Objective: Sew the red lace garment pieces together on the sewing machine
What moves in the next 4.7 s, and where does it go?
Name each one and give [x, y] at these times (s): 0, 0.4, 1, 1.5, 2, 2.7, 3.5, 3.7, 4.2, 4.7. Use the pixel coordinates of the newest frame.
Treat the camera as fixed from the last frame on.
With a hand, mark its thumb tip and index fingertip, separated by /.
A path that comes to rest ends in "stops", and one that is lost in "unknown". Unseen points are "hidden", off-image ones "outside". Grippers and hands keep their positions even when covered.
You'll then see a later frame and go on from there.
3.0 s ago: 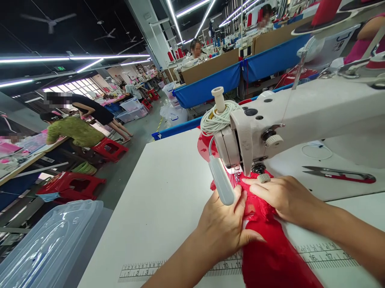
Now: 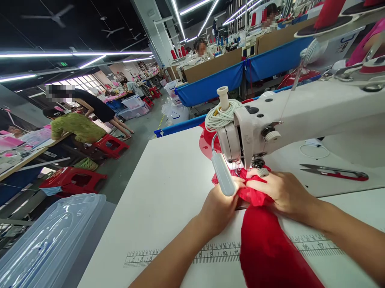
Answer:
red lace garment: [259, 212] [257, 210] [257, 210] [256, 212] [257, 212] [252, 209] [250, 209] [249, 207] [251, 206] [253, 207]
left hand: [236, 190]/[241, 195] [241, 195]/[235, 197] [237, 187]/[239, 193] [240, 187]/[230, 190] [238, 187]/[238, 190] [236, 189]/[239, 196] [231, 195]/[237, 196] [234, 197]/[239, 196] [234, 197]/[242, 190] [233, 196]/[242, 189]
right hand: [252, 190]/[251, 190] [252, 184]/[249, 186] [256, 185]/[254, 187] [255, 186]/[253, 186] [253, 185]/[254, 185] [256, 198]/[262, 199] [253, 203]/[266, 208] [254, 200]/[264, 207] [257, 195]/[270, 204] [257, 194]/[267, 202]

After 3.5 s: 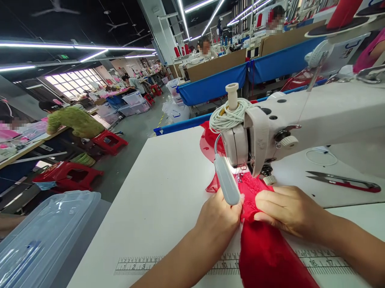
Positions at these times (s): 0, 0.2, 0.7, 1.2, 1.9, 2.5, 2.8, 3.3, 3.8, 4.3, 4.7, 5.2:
left hand: [233, 201]/[238, 203] [236, 203]/[241, 202] [236, 203]/[245, 196] [235, 202]/[244, 195] [233, 201]/[243, 192] [234, 203]/[244, 195] [234, 202]/[243, 191] [231, 202]/[242, 191] [239, 205]/[245, 189] unknown
right hand: [258, 212]/[270, 218] [259, 209]/[269, 217] [261, 204]/[275, 214] [261, 202]/[272, 211] [261, 197]/[272, 205] [260, 193]/[273, 203] [260, 193]/[266, 199] [260, 192]/[270, 201] [256, 194]/[265, 198] [261, 195]/[266, 192] [262, 191]/[251, 187] [254, 189]/[252, 194]

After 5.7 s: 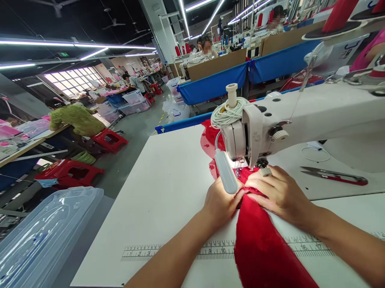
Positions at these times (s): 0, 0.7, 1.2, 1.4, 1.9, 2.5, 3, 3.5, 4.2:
left hand: [242, 188]/[245, 192] [252, 202]/[246, 199] [267, 227]/[247, 193] [272, 230]/[248, 193] [268, 225]/[244, 188] [270, 228]/[243, 186] [276, 233]/[244, 186] [269, 226]/[241, 182] [277, 232]/[245, 188]
right hand: [251, 189]/[249, 189] [266, 182]/[266, 195] [261, 182]/[270, 195] [264, 180]/[270, 194] [268, 176]/[267, 190] [269, 175]/[269, 190] [268, 175]/[269, 190] [267, 175]/[257, 182] [259, 188]/[247, 190]

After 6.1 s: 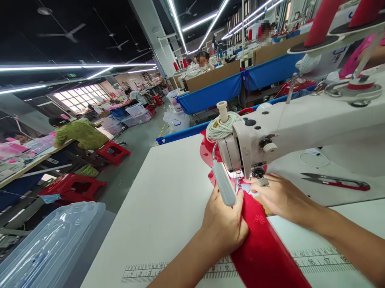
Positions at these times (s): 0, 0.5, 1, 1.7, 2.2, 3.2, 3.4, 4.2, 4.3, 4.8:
red lace garment: [253, 212] [238, 204] [237, 206] [230, 209] [222, 202] [225, 206] [221, 207] [227, 219] [226, 220] [228, 216]
right hand: [261, 187]/[256, 196] [264, 179]/[256, 184] [252, 181]/[249, 183] [253, 204]/[241, 207] [214, 241]/[200, 229] [214, 244]/[203, 237] [216, 212]/[228, 220] [226, 197]/[245, 214] [226, 197]/[244, 213] [229, 196]/[241, 212]

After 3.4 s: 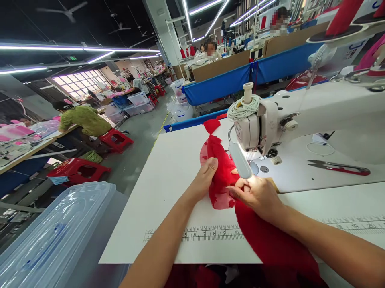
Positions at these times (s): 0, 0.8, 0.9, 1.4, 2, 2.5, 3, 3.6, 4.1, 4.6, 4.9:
red lace garment: [233, 182] [237, 193] [237, 193] [238, 191] [237, 190] [236, 191] [233, 192] [237, 189] [236, 191] [234, 177] [238, 184]
left hand: [219, 158]/[222, 169] [216, 162]/[214, 168] [215, 162]/[214, 168] [223, 170]/[216, 171] [218, 163]/[211, 173] [215, 163]/[211, 173] [224, 171]/[220, 179] [219, 171]/[228, 166] [228, 177]/[222, 179] [214, 159]/[211, 163] [201, 155]/[198, 154]
right hand: [229, 186]/[238, 194] [237, 176]/[254, 189] [236, 176]/[253, 189] [240, 174]/[250, 188] [242, 175]/[251, 185] [242, 175]/[252, 185] [229, 183]/[252, 191] [241, 175]/[250, 181] [237, 180]/[241, 189] [227, 204]/[221, 207] [230, 218]/[221, 218]

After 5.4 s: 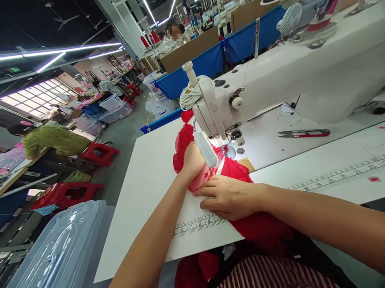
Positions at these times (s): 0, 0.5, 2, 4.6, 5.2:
red lace garment: [226, 170] [226, 163] [224, 168] [251, 198] [235, 196]
left hand: [208, 150]/[204, 153] [216, 149]/[205, 156] [199, 156]/[201, 152] [237, 200]/[242, 197] [225, 194]/[231, 182]
right hand: [208, 206]/[210, 208] [217, 177]/[215, 186] [210, 192]/[214, 203] [310, 217]/[299, 204] [234, 170]/[223, 187]

